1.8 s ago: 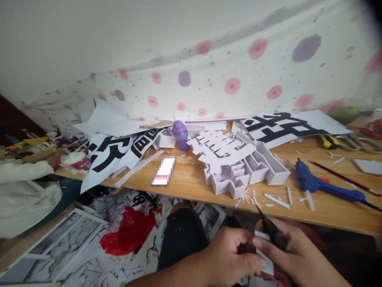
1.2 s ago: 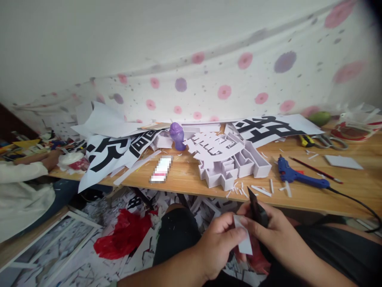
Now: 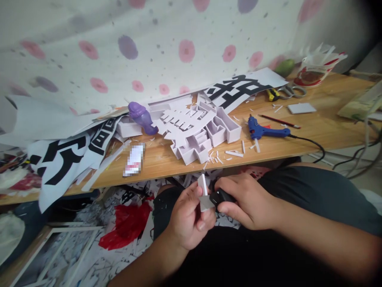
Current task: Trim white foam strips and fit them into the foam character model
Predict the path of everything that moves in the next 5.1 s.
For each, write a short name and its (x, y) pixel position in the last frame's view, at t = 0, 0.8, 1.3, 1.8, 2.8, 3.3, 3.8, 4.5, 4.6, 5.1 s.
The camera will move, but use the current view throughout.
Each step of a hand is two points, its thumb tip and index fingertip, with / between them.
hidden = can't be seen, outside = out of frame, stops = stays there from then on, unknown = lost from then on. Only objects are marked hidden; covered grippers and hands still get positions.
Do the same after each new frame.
small white foam strip: (203, 191) (209, 203) (208, 203) (212, 212) (211, 223) (200, 204) (204, 196) (210, 204) (211, 204) (217, 218)
black utility knife: (224, 197) (228, 198) (226, 199) (227, 194) (226, 199) (224, 188) (231, 192) (233, 209) (233, 213) (234, 210)
left hand: (200, 186)/(206, 199) (205, 194)/(214, 206) (204, 195)/(211, 207) (206, 202)/(218, 209) (204, 208)/(215, 221) (197, 200)/(203, 205) (203, 193)/(207, 201) (205, 198)/(212, 210) (205, 198)/(211, 212) (210, 208)/(224, 220)
right hand: (219, 206)/(219, 197) (224, 209)/(222, 199) (224, 213)/(224, 200) (225, 206)/(224, 196) (223, 211)/(222, 202) (217, 196)/(219, 199) (221, 209)/(220, 203) (231, 230)/(229, 211) (233, 233)/(228, 213) (232, 230)/(230, 211)

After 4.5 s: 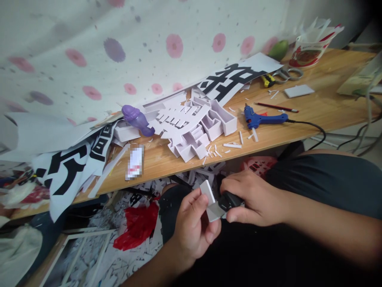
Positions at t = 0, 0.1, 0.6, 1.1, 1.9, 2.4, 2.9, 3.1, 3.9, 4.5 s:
small white foam strip: (209, 199) (209, 199) (216, 211) (216, 214) (210, 195) (210, 196) (207, 191) (201, 189) (203, 192) (206, 199)
black utility knife: (232, 201) (232, 206) (233, 202) (230, 187) (230, 188) (230, 189) (229, 190) (227, 191) (223, 197) (224, 189)
left hand: (203, 194)/(211, 205) (203, 194)/(210, 206) (209, 203)/(223, 213) (209, 204)/(218, 217) (198, 187)/(207, 183) (201, 188)/(214, 186) (201, 184)/(203, 190) (198, 179)/(198, 187) (196, 183)/(204, 200) (202, 189)/(207, 205)
right hand: (229, 222)/(229, 203) (231, 226)/(228, 205) (230, 222)/(230, 203) (222, 198)/(228, 192) (216, 205)/(221, 204) (216, 207)/(219, 207) (215, 207)/(221, 206) (221, 197)/(226, 195) (224, 194)/(225, 192) (226, 189)/(226, 185)

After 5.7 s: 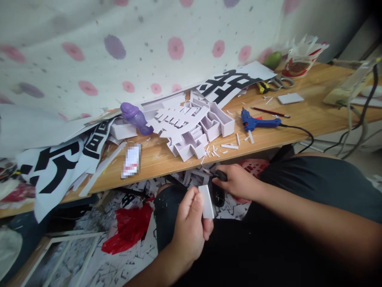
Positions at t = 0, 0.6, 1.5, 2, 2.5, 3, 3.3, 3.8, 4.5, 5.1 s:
small white foam strip: (207, 202) (212, 195) (213, 194) (207, 185) (199, 184) (198, 189) (197, 190) (199, 191) (196, 195) (195, 189)
black utility knife: (221, 175) (226, 171) (232, 173) (231, 172) (221, 187) (218, 190) (218, 189) (218, 185) (220, 175) (215, 193)
left hand: (198, 193)/(201, 205) (203, 186)/(216, 193) (207, 187)/(220, 195) (206, 177)/(209, 185) (195, 179)/(196, 191) (192, 181)/(196, 193) (193, 182)/(197, 194) (195, 183)/(201, 191) (190, 185)/(194, 202) (190, 183)/(194, 197)
right hand: (215, 179)/(220, 180) (212, 182)/(215, 184) (215, 183)/(216, 183) (215, 172)/(221, 176) (221, 189)/(219, 187) (214, 187)/(217, 188) (213, 185)/(216, 186) (213, 180)/(218, 183) (217, 178)/(219, 180) (211, 188)/(215, 190)

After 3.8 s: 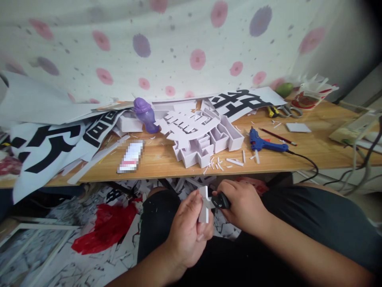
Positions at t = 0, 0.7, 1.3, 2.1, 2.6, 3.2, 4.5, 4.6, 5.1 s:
small white foam strip: (204, 204) (201, 207) (199, 201) (202, 209) (202, 209) (199, 205) (205, 203) (203, 199) (211, 189)
black utility knife: (221, 201) (224, 190) (217, 209) (219, 201) (218, 196) (221, 194) (225, 198) (227, 201) (238, 197)
left hand: (201, 194)/(206, 205) (196, 196)/(197, 214) (195, 193)/(197, 209) (198, 198)/(201, 216) (200, 197)/(201, 217) (196, 196)/(194, 210) (199, 196)/(203, 186) stops
right hand: (218, 194)/(221, 199) (220, 193)/(223, 195) (215, 203)/(218, 206) (221, 200)/(219, 198) (220, 198)/(219, 194) (216, 194)/(220, 198) (211, 207)/(215, 214) (210, 203)/(212, 209) (220, 183)/(217, 187)

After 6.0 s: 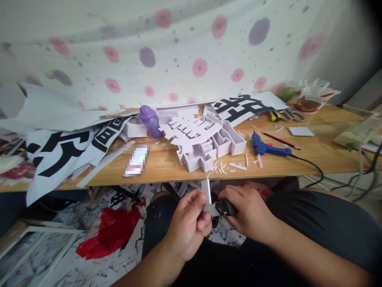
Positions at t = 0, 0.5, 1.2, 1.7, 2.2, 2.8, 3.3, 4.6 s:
small white foam strip: (207, 195) (210, 202) (211, 208) (209, 213) (207, 212) (210, 211) (211, 206) (199, 187)
black utility knife: (226, 208) (228, 207) (227, 202) (226, 192) (223, 201) (235, 193) (235, 197) (308, 137)
left hand: (207, 195)/(203, 202) (209, 201)/(207, 210) (209, 206)/(209, 218) (206, 209)/(205, 223) (205, 208)/(204, 222) (209, 209)/(206, 220) (211, 204)/(211, 212) (202, 186)/(205, 195)
right hand: (225, 207)/(222, 204) (224, 201)/(227, 204) (224, 197)/(226, 199) (227, 195)/(225, 190) (225, 203)/(222, 200) (218, 197)/(217, 196) (217, 196)/(219, 200) (299, 139)/(299, 136)

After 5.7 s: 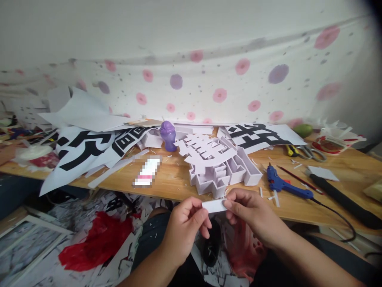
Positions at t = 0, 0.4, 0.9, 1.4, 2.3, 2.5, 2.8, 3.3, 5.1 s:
small white foam strip: (214, 206) (213, 207) (217, 209) (216, 208) (216, 201) (212, 198) (217, 207) (227, 215) (215, 183)
left hand: (207, 209)/(205, 216) (201, 210)/(202, 200) (205, 213)/(205, 202) (204, 209)/(204, 200) (211, 210)/(204, 205) (205, 207)/(199, 201) (207, 214)/(203, 206) (215, 219)/(218, 218) (220, 192)/(219, 180)
right hand: (222, 202)/(227, 210) (222, 205)/(225, 212) (226, 206)/(229, 218) (229, 204)/(229, 218) (222, 221)/(218, 219) (229, 221)/(228, 224) (234, 200)/(232, 211) (237, 211)/(239, 220) (225, 179)/(226, 187)

